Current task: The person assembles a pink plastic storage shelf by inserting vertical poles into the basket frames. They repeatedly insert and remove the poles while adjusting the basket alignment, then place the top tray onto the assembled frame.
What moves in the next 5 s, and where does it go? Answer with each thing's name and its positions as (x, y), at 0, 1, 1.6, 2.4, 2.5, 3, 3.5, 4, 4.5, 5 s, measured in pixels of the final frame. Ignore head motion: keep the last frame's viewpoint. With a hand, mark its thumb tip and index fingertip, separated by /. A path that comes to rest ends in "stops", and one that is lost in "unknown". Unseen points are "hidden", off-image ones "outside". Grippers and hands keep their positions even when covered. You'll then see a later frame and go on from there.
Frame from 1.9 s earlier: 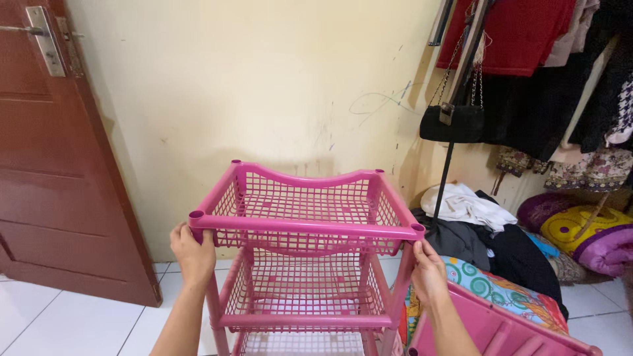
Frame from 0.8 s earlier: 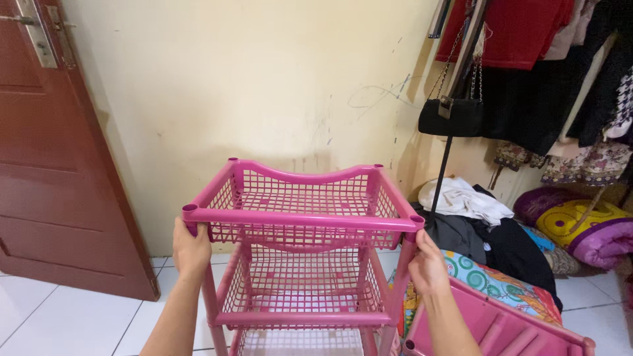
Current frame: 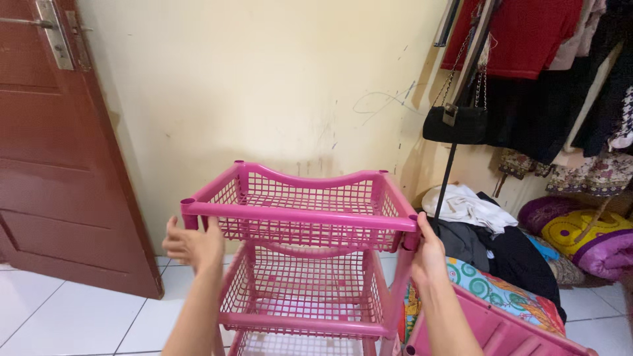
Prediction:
pink mesh basket tray: (305, 206) (302, 214) (306, 206) (296, 205) (295, 203) (294, 199) (315, 139) (409, 162) (502, 200) (553, 264)
pink plastic shelf frame: (305, 302) (294, 308) (307, 306) (297, 306) (298, 305) (294, 305) (286, 270) stops
pink plastic pole: (369, 272) (392, 267) (387, 278) (374, 283) (374, 283) (370, 284) (366, 271) stops
pink plastic pole: (400, 289) (305, 321) (263, 311) (239, 307) (240, 305) (232, 305) (234, 280) stops
pink plastic pole: (210, 266) (208, 227) (236, 193) hidden hidden hidden (256, 198) stops
left hand: (216, 213)/(177, 223) (266, 214)/(274, 231) (245, 210)/(259, 216) (236, 207)/(249, 211) (233, 210)/(244, 211) (230, 210)/(239, 214) (241, 176)/(240, 162) (322, 174)/(327, 167) (427, 166)/(423, 160) (472, 240)/(455, 208)
right hand: (425, 214)/(412, 217) (421, 234)/(437, 223) (407, 227)/(404, 215) (396, 237)/(385, 231) (394, 236)/(384, 229) (405, 221)/(385, 219) (427, 198)/(418, 190) (517, 190)/(490, 200) (552, 266)/(542, 267) (537, 311)/(547, 325)

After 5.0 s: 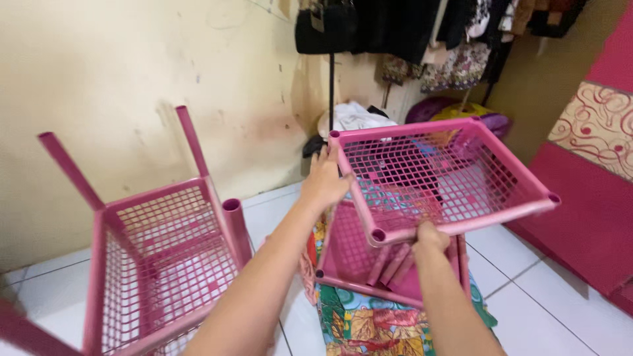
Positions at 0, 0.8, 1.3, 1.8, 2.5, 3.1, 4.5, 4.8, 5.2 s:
pink mesh basket tray: (430, 178) (412, 237) (407, 237) (265, 207) stops
pink plastic shelf frame: (163, 265) (163, 265) (163, 265) (163, 265) (163, 265) (163, 265) (134, 230) (128, 236) (129, 235)
pink plastic pole: (238, 235) (238, 235) (238, 235) (238, 235) (216, 234) (203, 187) (213, 187) (209, 187) (208, 190)
left hand: (352, 177)/(331, 142) (340, 260)/(345, 237) (338, 269)/(337, 239) (270, 235)/(272, 215) (157, 309)/(152, 300) (159, 244)/(156, 240) (160, 249)/(155, 266) (162, 252)/(157, 268) (164, 252)/(157, 270)
right hand: (422, 219)/(431, 227) (388, 273)/(383, 277) (389, 287)/(407, 300) (322, 204)/(335, 190) (188, 237)/(200, 219) (182, 184)/(190, 193) (192, 199)/(197, 209) (187, 205)/(198, 210) (186, 200)/(198, 202)

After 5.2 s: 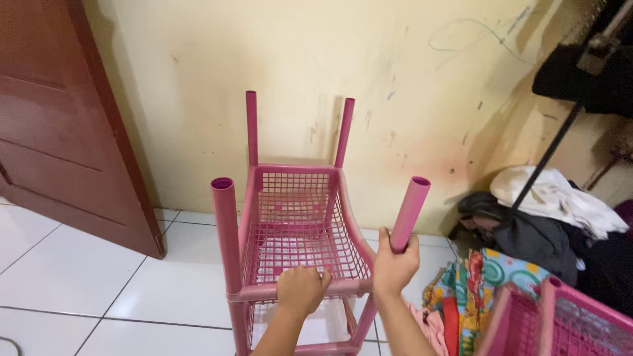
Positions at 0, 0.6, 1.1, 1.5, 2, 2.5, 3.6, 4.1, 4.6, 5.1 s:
pink plastic shelf frame: (299, 235) (303, 230) (303, 226) (305, 226) (306, 227) (309, 239) (309, 239) (309, 239) (308, 234) (322, 249)
pink plastic pole: (403, 225) (394, 222) (392, 218) (394, 219) (402, 187) (565, 251) hidden hidden outside outside
pink plastic pole: (228, 235) (228, 235) (228, 235) (228, 235) (228, 235) (228, 235) (228, 235) (228, 235) (231, 227) (329, 265)
pink plastic pole: (252, 129) (252, 129) (252, 129) (252, 129) (252, 129) (252, 129) (252, 129) (252, 129) (265, 127) (244, 145)
left hand: (329, 271)/(312, 285) (325, 268)/(309, 280) (324, 265)/(306, 277) (326, 264)/(308, 277) (324, 266)/(309, 280) (501, 303)/(509, 263) (458, 313)/(474, 281) (379, 297)/(344, 271) (257, 260)/(202, 255) (325, 332)/(316, 285)
right hand: (383, 228)/(392, 235) (380, 247)/(389, 251) (377, 227)/(379, 235) (373, 235)/(383, 250) (386, 209)/(394, 221) (502, 271)/(495, 259) (557, 342)/(575, 323) (421, 265)/(419, 254) (357, 285)/(352, 275) (392, 274)/(403, 263)

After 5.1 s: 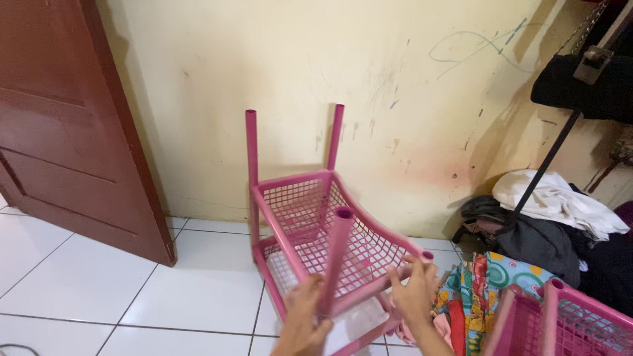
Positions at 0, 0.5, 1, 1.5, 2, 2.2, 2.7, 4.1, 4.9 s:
pink plastic shelf frame: (326, 245) (331, 242) (307, 244) (305, 246) (306, 244) (306, 243) (308, 241) (306, 237) (300, 237)
pink plastic pole: (334, 259) (391, 260) (419, 256) (426, 251) (422, 249) (423, 246) (424, 241) (426, 228) (421, 235)
pink plastic pole: (252, 148) (244, 161) (190, 194) (185, 199) stops
left hand: (330, 323)/(321, 279) (352, 309)/(348, 286) (398, 315)/(374, 291) (384, 308)/(380, 288) (402, 311)/(379, 293) (403, 309)/(381, 288) (404, 305)/(381, 288) (405, 297)/(382, 283) (385, 302)/(380, 293)
right hand: (392, 270)/(403, 259) (361, 266)/(371, 271) (389, 261)/(399, 268) (393, 249)/(404, 261) (388, 258)/(399, 264) (397, 269)/(407, 270) (393, 257)/(392, 243) (403, 258)/(403, 262) (391, 238)/(396, 255)

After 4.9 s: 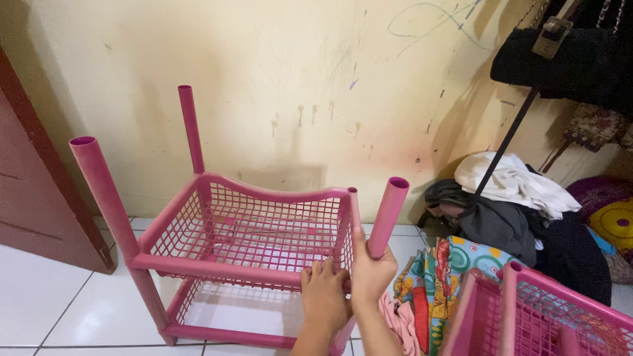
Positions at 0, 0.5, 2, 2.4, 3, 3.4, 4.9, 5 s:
pink plastic shelf frame: (257, 234) (255, 232) (283, 240) (283, 240) (265, 241) (270, 236) (249, 240) (240, 244)
pink plastic pole: (382, 229) (382, 228) outside outside hidden hidden hidden hidden
pink plastic pole: (107, 200) (107, 200) hidden hidden (107, 214) (152, 232) (312, 263) (312, 263)
left hand: (352, 298)/(347, 288) (372, 292)/(345, 275) outside (423, 330)/(439, 301) (207, 279)/(178, 259) (228, 296)/(215, 266) (320, 328)/(298, 309) (325, 324)/(305, 300)
right hand: (356, 231)/(362, 249) (370, 252)/(377, 254) outside (509, 333)/(533, 313) (302, 294)/(302, 266) (335, 266)/(324, 253) (294, 257)/(306, 270) (301, 268)/(319, 274)

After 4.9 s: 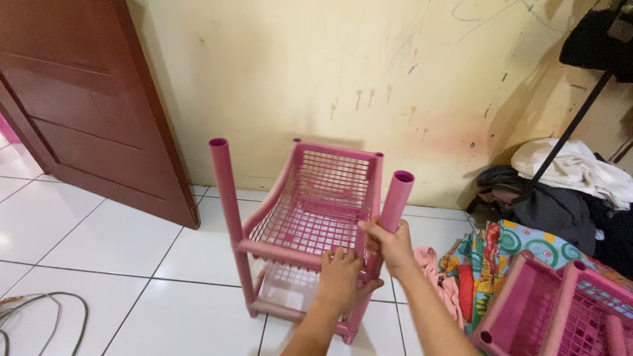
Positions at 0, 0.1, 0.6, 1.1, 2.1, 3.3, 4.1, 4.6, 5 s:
pink plastic shelf frame: (318, 210) (312, 212) (313, 208) (316, 211) (315, 208) (316, 210) (317, 204) (318, 206) (334, 213)
pink plastic pole: (389, 222) (391, 221) (393, 210) (395, 216) (391, 214) (386, 216) (410, 172) (485, 157) (583, 254)
left hand: (380, 287)/(359, 271) (385, 284)/(366, 264) (370, 275)/(368, 258) (387, 277)/(369, 264) (383, 276)/(366, 262) (382, 275)/(367, 264) (382, 272)/(366, 261) (377, 265)/(359, 251) (452, 278)/(448, 249)
right hand: (362, 224)/(373, 235) (369, 233)/(384, 238) (372, 216)/(383, 225) (372, 234)/(384, 238) (365, 229)/(370, 235) (366, 246)/(374, 246) (374, 207)/(382, 210) (446, 178)/(462, 192) (570, 271)/(565, 269)

